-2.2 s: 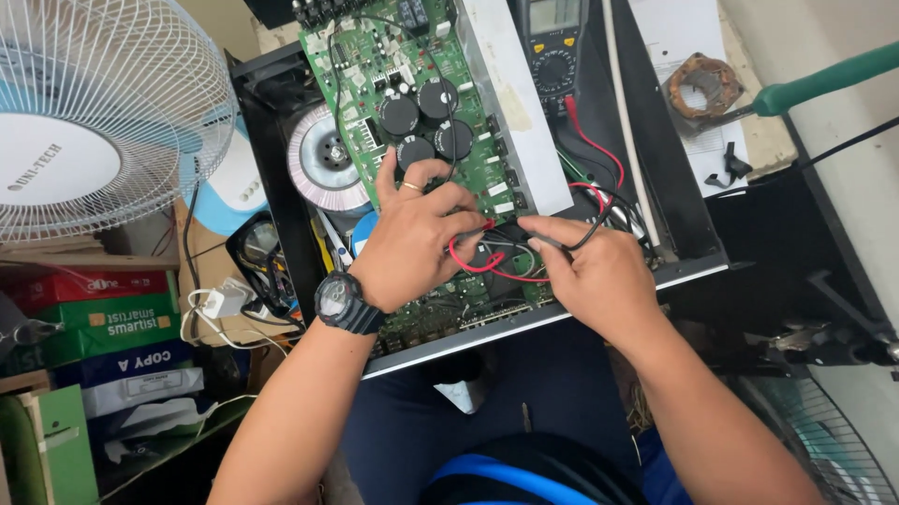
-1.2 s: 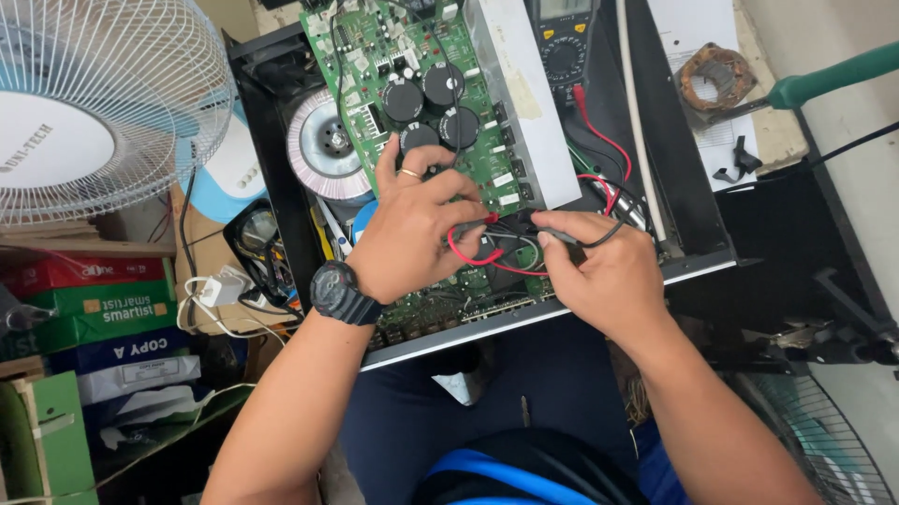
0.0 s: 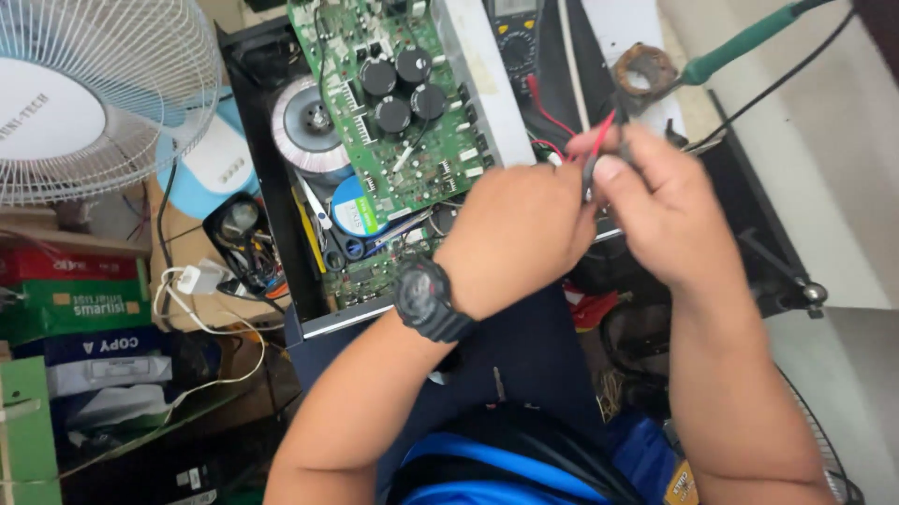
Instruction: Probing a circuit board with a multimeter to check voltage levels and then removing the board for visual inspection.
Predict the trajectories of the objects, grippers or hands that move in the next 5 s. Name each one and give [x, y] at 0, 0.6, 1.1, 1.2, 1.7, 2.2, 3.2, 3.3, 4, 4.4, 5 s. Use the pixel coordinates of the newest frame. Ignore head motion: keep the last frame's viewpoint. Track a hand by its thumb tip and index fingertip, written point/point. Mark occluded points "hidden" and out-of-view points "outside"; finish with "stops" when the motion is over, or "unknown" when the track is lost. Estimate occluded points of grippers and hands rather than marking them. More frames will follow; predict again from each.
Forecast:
red multimeter probe: [594, 154] [552, 176] [429, 147] [432, 158] [449, 193] [449, 193] [450, 192] stops
black multimeter probe: [627, 154] [613, 200] [566, 171] [566, 170] [519, 179] [513, 187] stops
left hand: [598, 204]/[570, 186] [543, 211]/[519, 205] [434, 154]/[446, 143] [442, 164]/[449, 150] [451, 192]/[457, 185] [453, 189]/[460, 182] [456, 186]/[460, 182] stops
right hand: [605, 165]/[574, 149] [568, 195]/[549, 186] [625, 123]/[556, 159] [537, 165]/[531, 156] [505, 184]/[496, 169] [514, 194]/[499, 185] [511, 191]/[496, 185] [512, 192]/[497, 185] [507, 186]/[491, 178] [509, 193]/[492, 183] [503, 199]/[490, 185]

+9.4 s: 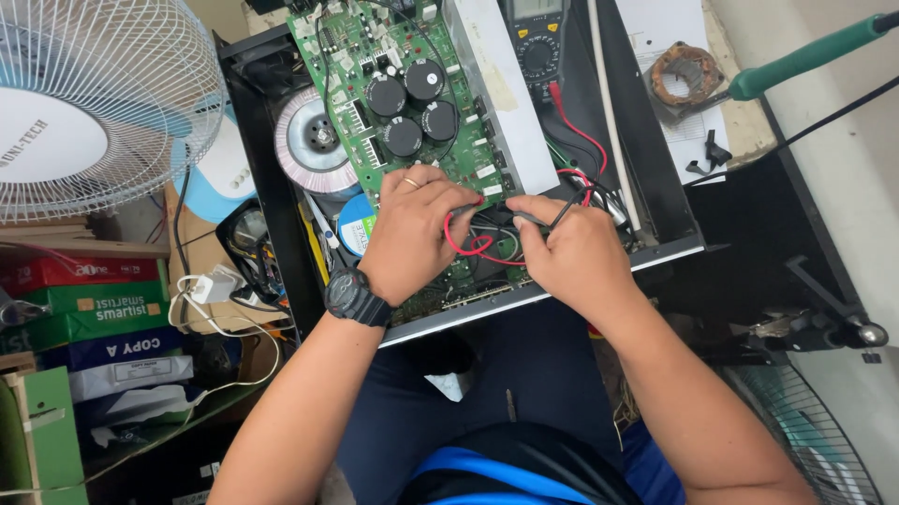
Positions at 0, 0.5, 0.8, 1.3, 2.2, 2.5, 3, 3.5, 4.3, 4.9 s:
red multimeter probe: [465, 209] [465, 208] [465, 209] [464, 209] [592, 135] hidden hidden hidden hidden hidden
black multimeter probe: [528, 217] [529, 219] [528, 221] [527, 220] [664, 155] hidden hidden hidden hidden hidden
green circuit board with heatsink: [424, 104] [424, 104] [424, 104] [424, 104] [424, 104] [424, 104] [424, 110] [415, 94] [391, 89] [381, 119]
left hand: [472, 208]/[475, 202] [471, 207]/[475, 203] [471, 206]/[476, 204] [471, 208]/[476, 205] [562, 146]/[563, 145] [552, 140]/[540, 118] [398, 221]/[349, 185] [372, 214]/[331, 176] [313, 177]/[338, 206] [299, 178]/[303, 238]
right hand: [527, 219]/[506, 206] [525, 218]/[506, 205] [525, 217]/[506, 204] [522, 219]/[506, 207] [646, 158]/[640, 143] [593, 158]/[581, 134] [476, 108]/[523, 75] [483, 94]/[511, 84] [464, 83]/[476, 41] [479, 136]/[459, 2]

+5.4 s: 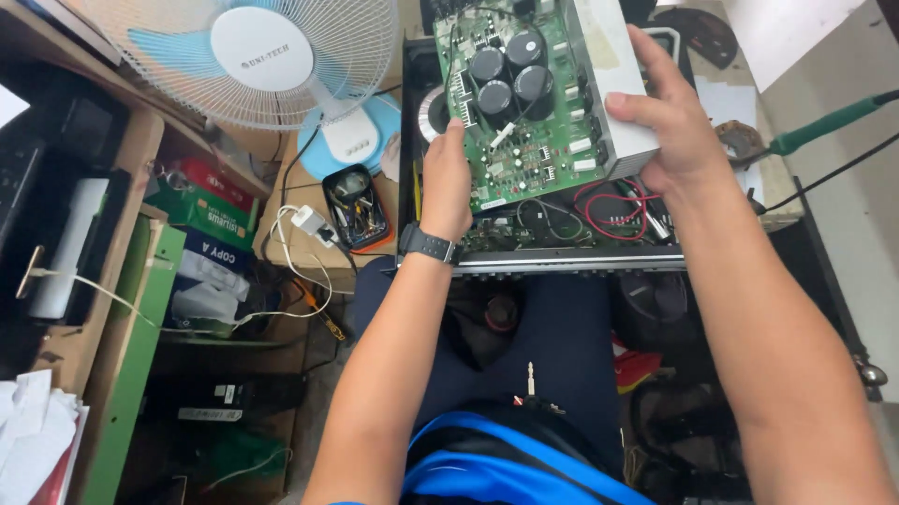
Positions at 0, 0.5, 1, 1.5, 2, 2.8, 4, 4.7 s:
green circuit board with heatsink: [531, 95] [527, 94] [552, 86] [584, 67] [556, 103] [522, 117] [548, 134] [501, 126]
left hand: [455, 121]/[455, 122] [488, 145]/[455, 134] [497, 149]/[464, 114] [566, 19]/[579, 25] [445, 92]/[477, 89] [443, 84]/[484, 110] [465, 99]/[500, 127] [456, 116]/[449, 143]
right hand: [611, 100]/[624, 30] [602, 106]/[616, 42] [610, 91]/[635, 22] [550, 90]/outside [458, 154]/[461, 111] [620, 131]/[611, 123] [632, 154]/[620, 122] [570, 177]/[561, 144]

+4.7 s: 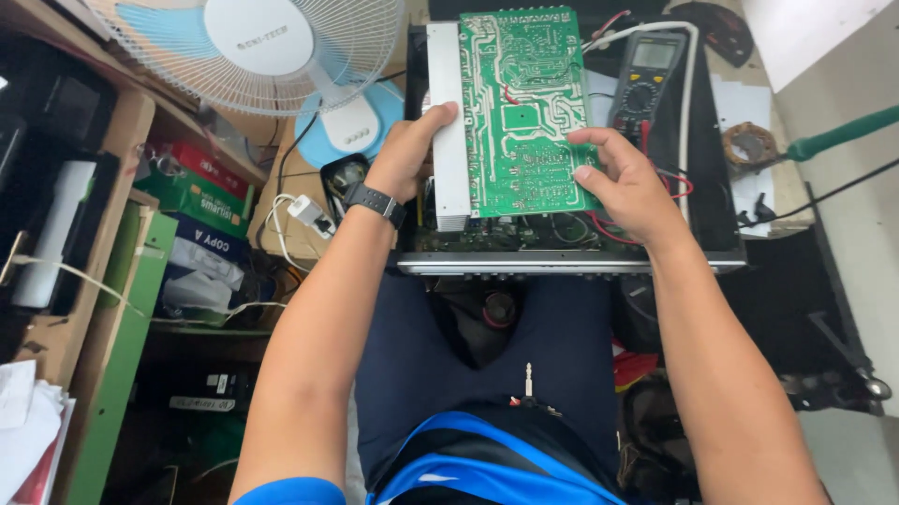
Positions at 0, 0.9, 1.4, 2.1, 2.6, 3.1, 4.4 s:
green circuit board with heatsink: [513, 116] [585, 123] [593, 135] [594, 126] [565, 92] [540, 85] [597, 116]
left hand: [466, 105]/[456, 133] [528, 111]/[523, 130] [542, 119]/[521, 132] [545, 130]/[519, 112] [501, 97]/[520, 106] [487, 101]/[508, 118] [539, 124]/[514, 96]
right hand: [582, 173]/[574, 138] [648, 181]/[646, 154] [660, 180]/[663, 154] [673, 167]/[662, 146] [717, 69]/[678, 44] [512, 184]/[500, 146] [681, 162]/[706, 131]

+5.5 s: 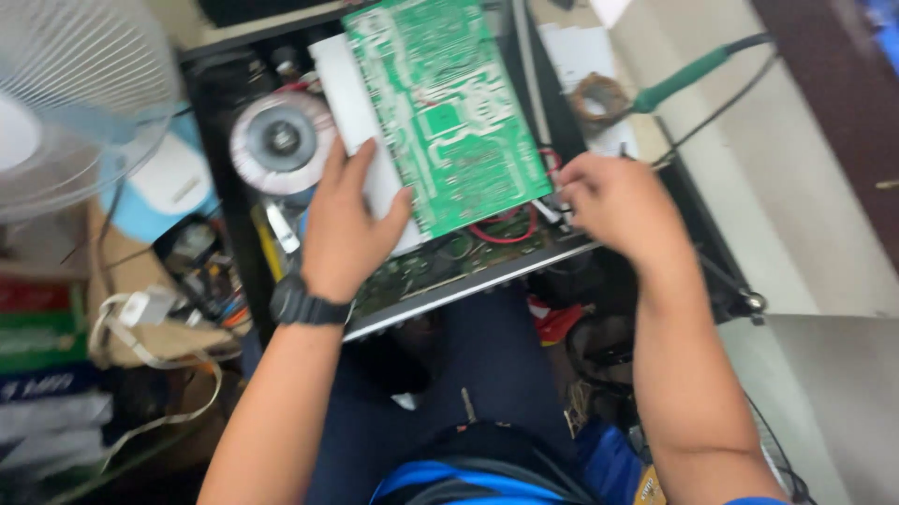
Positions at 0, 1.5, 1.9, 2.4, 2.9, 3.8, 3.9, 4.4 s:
green and silver desoldering pump: [565, 201] [602, 169] [635, 181] [332, 227] [95, 288] [110, 293] [115, 293] [107, 293]
left hand: [406, 193]/[372, 141] [390, 192]/[363, 136] [391, 185]/[358, 138] [282, 222]/[314, 203] outside/[34, 226] [24, 275]/[69, 232] [29, 274]/[73, 230] [13, 282]/[56, 236]
right hand: [571, 191]/[558, 189] [606, 190]/[616, 167] [613, 182]/[636, 159] [412, 247]/[417, 229] [298, 265]/[306, 265] [297, 249]/[304, 250] [278, 251]/[299, 255] [275, 260]/[299, 267]

